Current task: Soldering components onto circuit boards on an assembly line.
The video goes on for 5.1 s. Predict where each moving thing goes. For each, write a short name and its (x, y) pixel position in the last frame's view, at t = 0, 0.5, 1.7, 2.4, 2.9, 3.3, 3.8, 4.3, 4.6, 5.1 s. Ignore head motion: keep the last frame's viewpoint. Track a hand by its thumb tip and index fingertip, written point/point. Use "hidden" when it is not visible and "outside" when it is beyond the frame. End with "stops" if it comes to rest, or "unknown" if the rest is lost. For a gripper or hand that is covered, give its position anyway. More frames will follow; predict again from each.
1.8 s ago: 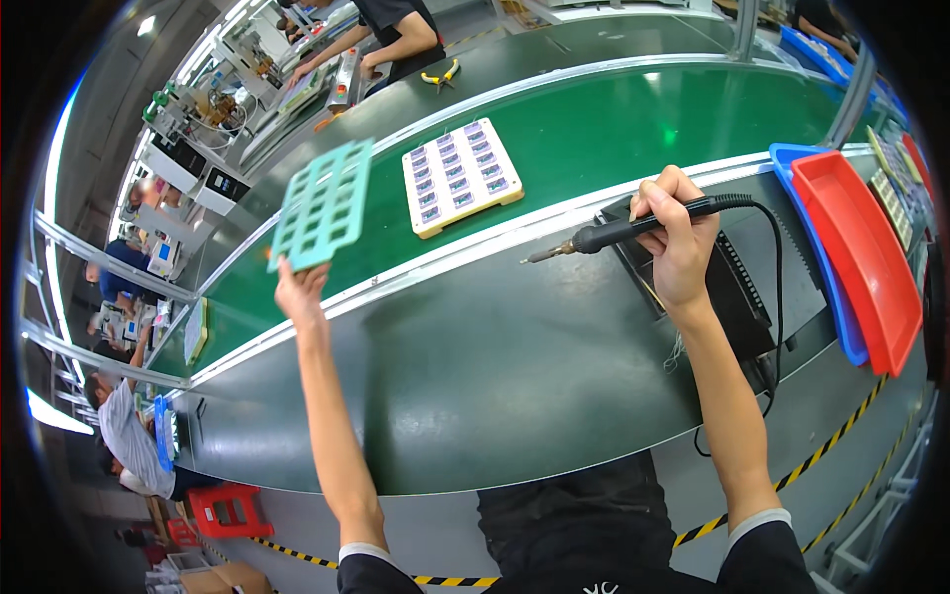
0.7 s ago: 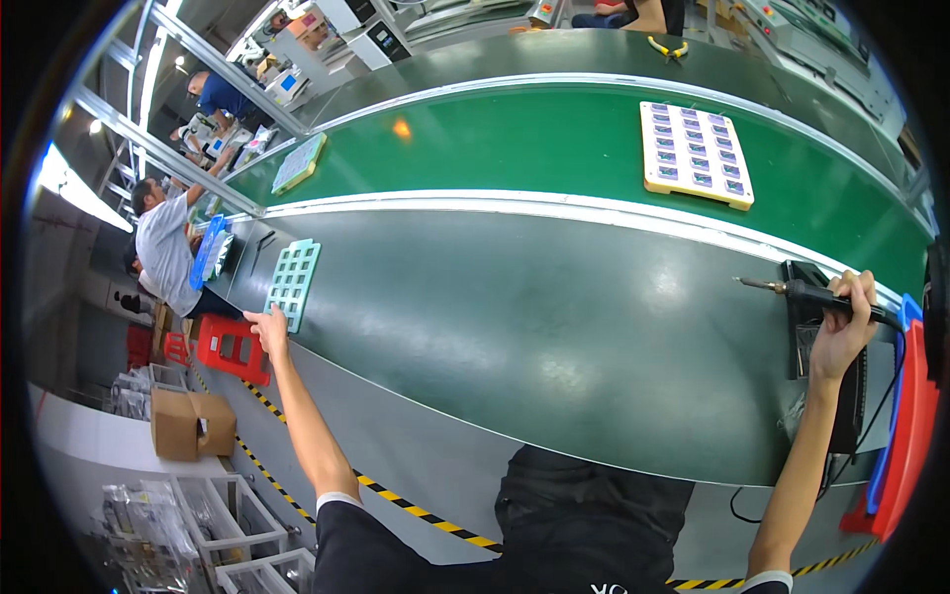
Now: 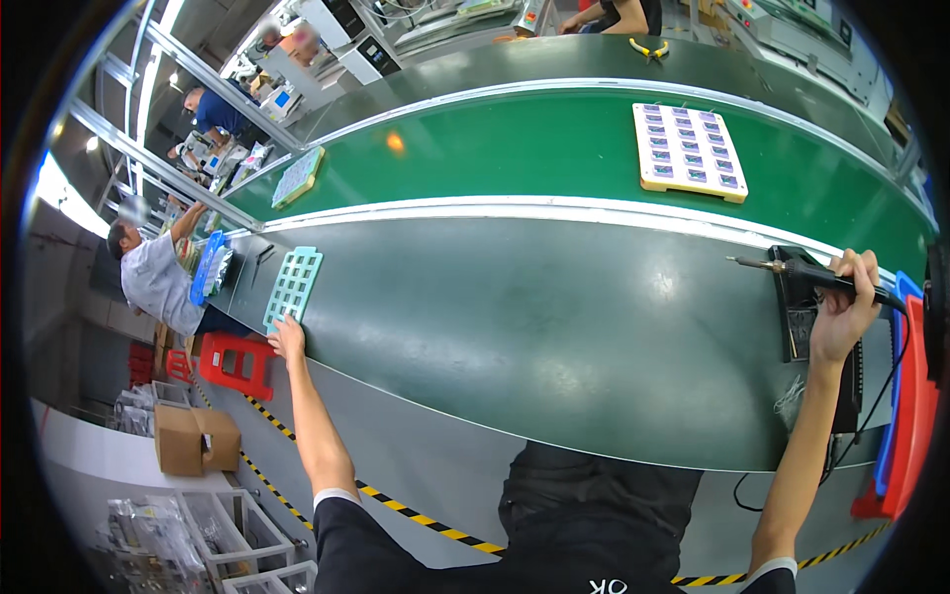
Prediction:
empty teal grid plate: (292, 288) (282, 288) (338, 268) stops
black soldering iron: (819, 278) (890, 321) (826, 314) (788, 296) stops
left hand: (285, 312)/(270, 319) (274, 306)/(263, 308) (745, 433)/(775, 449) (638, 516)/(658, 474) (596, 508)/(665, 559) (596, 534)/outside (608, 557)/outside (591, 557)/outside (581, 555)/outside (479, 535)/outside
right hand: (861, 260)/(852, 277) (910, 339)/(899, 343) (808, 282)/(811, 293) (716, 371)/(749, 366) (519, 288)/(548, 289) (508, 299)/(542, 299) (500, 298)/(533, 299) (490, 299)/(520, 297) (487, 298)/(519, 297) (477, 297)/(505, 296)

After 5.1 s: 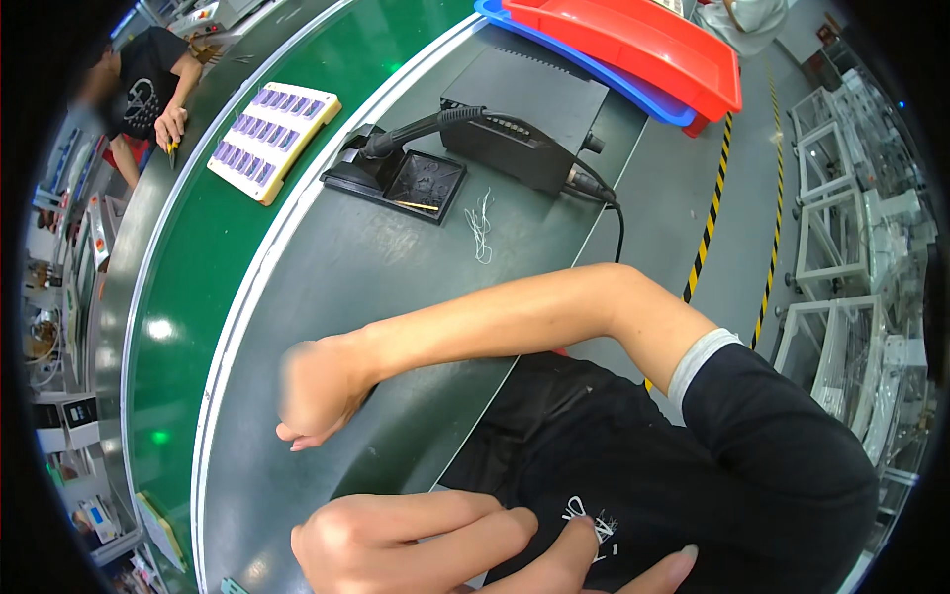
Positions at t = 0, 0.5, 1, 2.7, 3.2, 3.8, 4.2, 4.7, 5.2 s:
left hand: outside/(677, 550) outside outside outside outside outside outside outside outside
right hand: (301, 448)/(310, 416) (297, 455)/(306, 424) (294, 461)/(304, 427) (281, 467)/(292, 438) (275, 472)/(285, 442) (272, 467)/(282, 438) (270, 465)/(280, 436) stops

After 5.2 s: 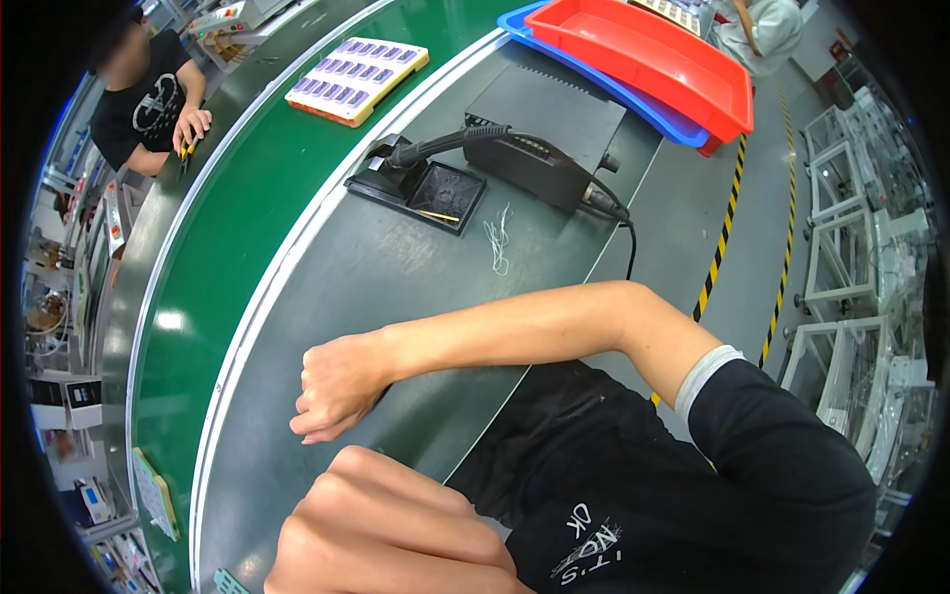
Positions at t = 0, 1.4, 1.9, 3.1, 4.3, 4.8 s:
left hand: outside outside (437, 583)/(470, 575) outside outside/(569, 593) outside/(591, 590)

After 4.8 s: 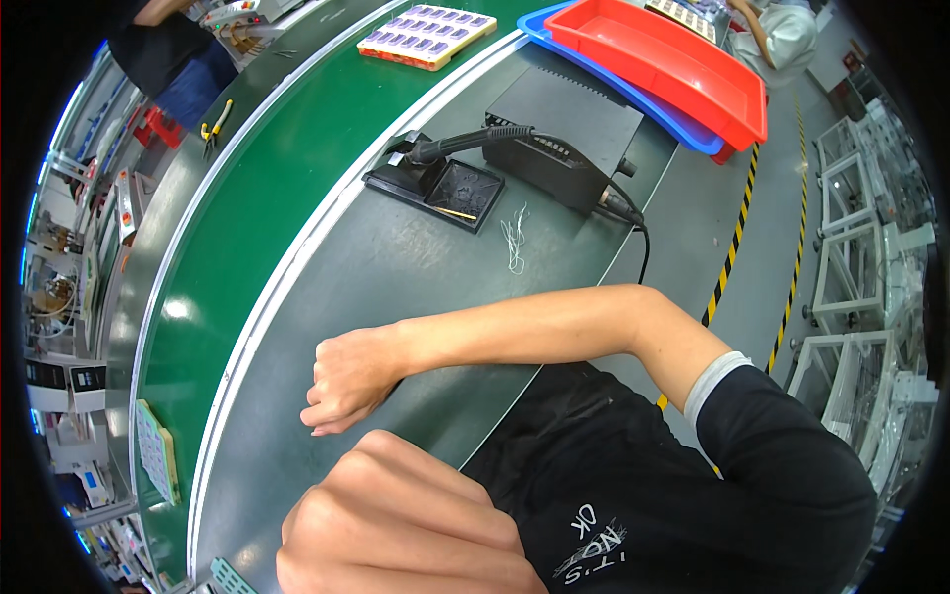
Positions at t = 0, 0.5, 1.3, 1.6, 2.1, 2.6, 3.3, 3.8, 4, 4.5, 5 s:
teal fixture tray of circuit boards: hidden (212, 540) (212, 540) (212, 540) (239, 515) (383, 415) (410, 390) (446, 386) (447, 383) (457, 373) (464, 357)
left hand: outside (532, 588)/(528, 586) outside/(404, 579) outside (220, 536)/(216, 525) (299, 364)/(308, 343) (287, 320)/(302, 294) (300, 311)/(323, 303) (299, 312)/(324, 309) (292, 313)/(323, 312) (288, 311)/(319, 311)
right hand: (320, 433)/(337, 400) (322, 431)/(339, 398) (315, 440)/(325, 415) (316, 432)/(329, 410) (306, 416)/(311, 401) (413, 390)/(439, 394) (484, 474)/(464, 473) (494, 467)/(491, 462) (482, 474)/(487, 462) (487, 470)/(490, 462) (489, 466)/(490, 461)

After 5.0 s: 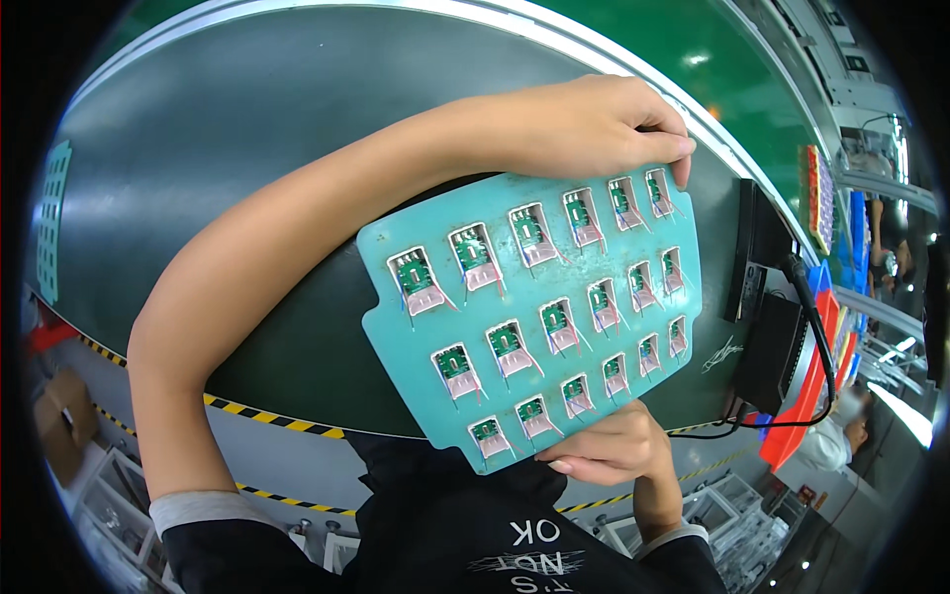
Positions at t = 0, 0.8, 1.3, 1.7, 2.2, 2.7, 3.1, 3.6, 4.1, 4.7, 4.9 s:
teal fixture tray of circuit boards: (561, 315) (505, 321) (500, 329) (505, 322) (505, 317) (495, 317) (484, 309) (482, 292) (499, 290) (494, 275) (503, 273)
left hand: (692, 158)/(665, 183) (673, 159)/(650, 187) (668, 160)/(650, 187) (673, 164)/(650, 188) (675, 163)/(649, 188) (664, 156)/(643, 186) (658, 152)/(639, 182) (656, 148)/(636, 171) (661, 172)/(680, 208) (685, 153)/(667, 172) (689, 155)/(668, 174)
right hand: (548, 459)/(550, 454) (538, 474)/(545, 460) (765, 414)/(748, 392) (822, 336)/(831, 316) (825, 326)/(814, 308) (820, 326)/(818, 309) (823, 327)/(818, 305) (824, 323)/(817, 298) (824, 317)/(817, 295) stops

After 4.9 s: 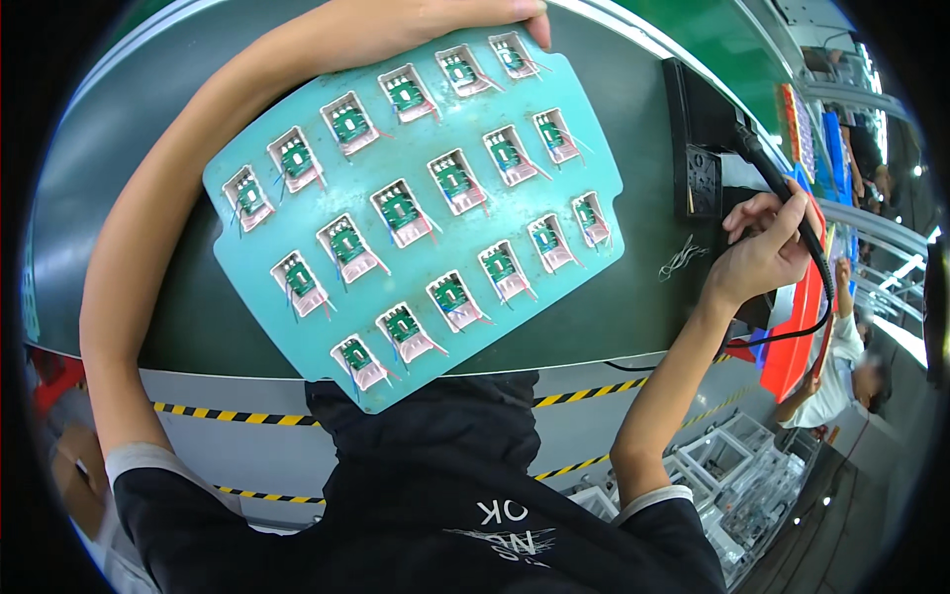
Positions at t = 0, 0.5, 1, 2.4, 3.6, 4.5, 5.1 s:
teal fixture tray of circuit boards: (423, 200) (422, 201) (422, 203) (428, 217) (426, 188) (411, 210) (413, 224)
left hand: (533, 6)/(534, 40) outside/(533, 36) outside/(530, 27) (539, 22)/(531, 58) (513, 25)/(507, 64) (526, 25)/(514, 62) (524, 24)/(507, 65)

